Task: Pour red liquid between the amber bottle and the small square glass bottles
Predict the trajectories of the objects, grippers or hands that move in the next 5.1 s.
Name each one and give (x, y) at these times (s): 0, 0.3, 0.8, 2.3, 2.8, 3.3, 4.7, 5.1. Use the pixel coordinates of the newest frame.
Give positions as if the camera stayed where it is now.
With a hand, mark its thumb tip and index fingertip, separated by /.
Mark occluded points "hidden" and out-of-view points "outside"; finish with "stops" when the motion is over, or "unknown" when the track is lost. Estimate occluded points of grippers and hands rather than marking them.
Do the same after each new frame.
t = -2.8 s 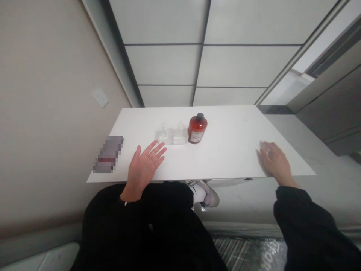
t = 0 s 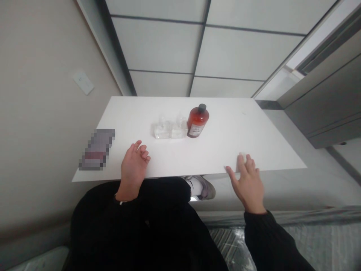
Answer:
small square glass bottle: (162, 131) (162, 131) (162, 131) (162, 131) (161, 130) (161, 135) (163, 143) (163, 143)
crumpled white tissue: (240, 157) hidden hidden (234, 122) stops
left hand: (136, 142)/(140, 143) (131, 146)/(129, 145) (128, 147)/(128, 144) (134, 137)/(132, 136) (165, 124)/(163, 115) (164, 132)/(162, 128) (161, 128)/(160, 126) (161, 127)/(159, 126)
right hand: (226, 167)/(236, 154) (160, 169)/(169, 149) (225, 156)/(230, 144) (227, 129)/(232, 121) (235, 126)/(241, 117) (235, 125)/(240, 118) (236, 126)/(238, 121) (237, 126)/(239, 122)

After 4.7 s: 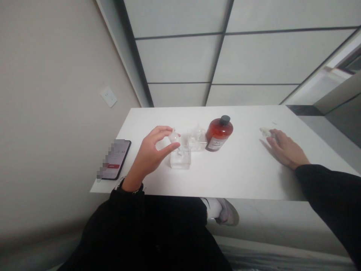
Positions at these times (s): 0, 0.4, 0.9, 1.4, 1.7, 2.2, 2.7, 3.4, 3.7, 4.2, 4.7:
clear dropper stopper: (175, 139) (174, 138) (175, 138) (176, 138) (173, 135) (169, 134) (172, 136) (168, 133) (165, 131) (158, 128) (175, 131)
left hand: (178, 142)/(177, 139) (179, 141)/(176, 139) (179, 141)/(178, 138) (181, 143)/(178, 139) (179, 141)/(177, 137) (175, 138)/(172, 137) (177, 139)/(173, 139) (173, 135)/(172, 136) (170, 133)/(170, 135) (164, 131)/(159, 125) (177, 134)/(173, 131)
right hand: (267, 138)/(268, 132) (268, 138)/(268, 133) (283, 139)/(284, 151) (283, 138)/(280, 150) (283, 138)/(279, 148) (283, 138)/(278, 147) (282, 138)/(277, 146) (281, 138)/(277, 148) (281, 139)/(277, 147) (280, 138)/(276, 146) (277, 137)/(272, 145)

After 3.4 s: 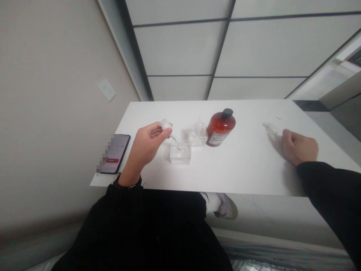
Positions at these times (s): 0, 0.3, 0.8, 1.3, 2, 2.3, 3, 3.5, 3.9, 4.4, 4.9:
small square glass bottle: (198, 137) (198, 137) (198, 137) (198, 137) (199, 137) (201, 144) (200, 152) (204, 153) stops
clear dropper stopper: (167, 126) (165, 125) (158, 121) (176, 125) hidden hidden (186, 126) stops
clear dropper stopper: (200, 126) (200, 126) (200, 126) (200, 126) (199, 125) (199, 133) (198, 143) (200, 143) (202, 135) (201, 130) (202, 131)
left hand: (172, 129)/(172, 130) (170, 126)/(170, 129) (163, 125)/(159, 119) (177, 129)/(173, 125) (197, 137)/(193, 126) (198, 144)/(195, 131) (191, 162)/(194, 141) (200, 152)/(206, 131) (206, 140)/(208, 129) (203, 138)/(206, 113) (202, 137)/(205, 109)
right hand: (285, 134)/(280, 143) (284, 134)/(280, 143) (283, 134)/(279, 142) (280, 133)/(274, 140) stops

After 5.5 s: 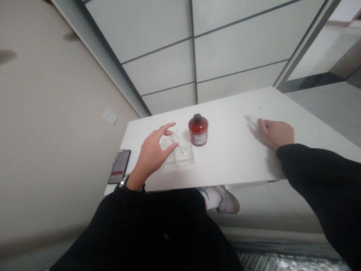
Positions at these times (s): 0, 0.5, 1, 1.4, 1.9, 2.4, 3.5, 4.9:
amber bottle with white label: (198, 130) (198, 130) (198, 130) (198, 130) (198, 130) (198, 130) (204, 142) (221, 135)
black bottle cap: (197, 117) (197, 117) (197, 117) (197, 117) (197, 117) (199, 119) (199, 107) (201, 128)
clear dropper stopper: (175, 139) (176, 141) (155, 129) (168, 135) hidden hidden (167, 138) (167, 138)
left hand: (176, 145)/(176, 125) (176, 145)/(177, 125) (155, 134)/(152, 116) (169, 136)/(172, 122) (189, 125)/(192, 111) (199, 120)/(202, 118) (200, 115)/(203, 111) (173, 128)/(173, 120)
right hand: (261, 122)/(261, 129) (260, 122)/(262, 129) (259, 123)/(259, 129) (259, 122)/(259, 129) (258, 122)/(259, 130) (270, 113)/(262, 123) (201, 149)/(198, 132) (221, 147)/(209, 131)

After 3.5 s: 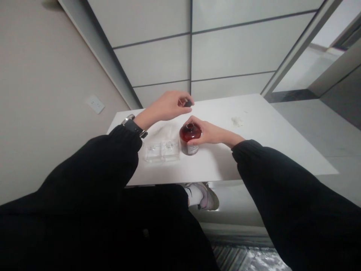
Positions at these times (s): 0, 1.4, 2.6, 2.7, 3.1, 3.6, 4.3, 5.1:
amber bottle with white label: (191, 139) (207, 134) (190, 157) (187, 157) (175, 153) stops
black bottle cap: (188, 103) (189, 125) stops
small square glass bottle: (153, 151) (153, 151) (143, 157) (141, 155) (139, 156) (145, 147) (149, 142) (150, 141)
left hand: (189, 112)/(192, 108) (160, 122)/(161, 114) (150, 169)/(145, 150) (148, 169)/(142, 149) (147, 169)/(141, 147) (150, 159)/(148, 134) (155, 156)/(157, 128) (157, 154)/(161, 124)
right hand: (186, 146)/(185, 129) (206, 145)/(196, 129) (189, 174)/(185, 151) (185, 174)/(182, 152) (171, 171)/(172, 148) (188, 160)/(187, 137) (221, 132)/(225, 141) (221, 133)/(224, 141)

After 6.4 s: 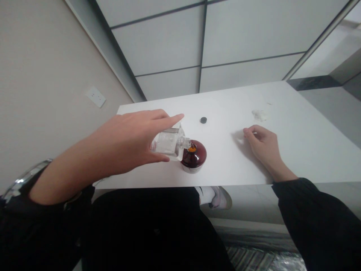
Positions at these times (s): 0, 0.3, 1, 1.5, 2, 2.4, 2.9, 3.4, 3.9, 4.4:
left hand: (173, 159)/(182, 120) (174, 160)/(183, 122) (175, 157)/(182, 120) (168, 149)/(181, 117) (170, 152)/(177, 122) (170, 152)/(176, 124) (172, 154)/(178, 124) stops

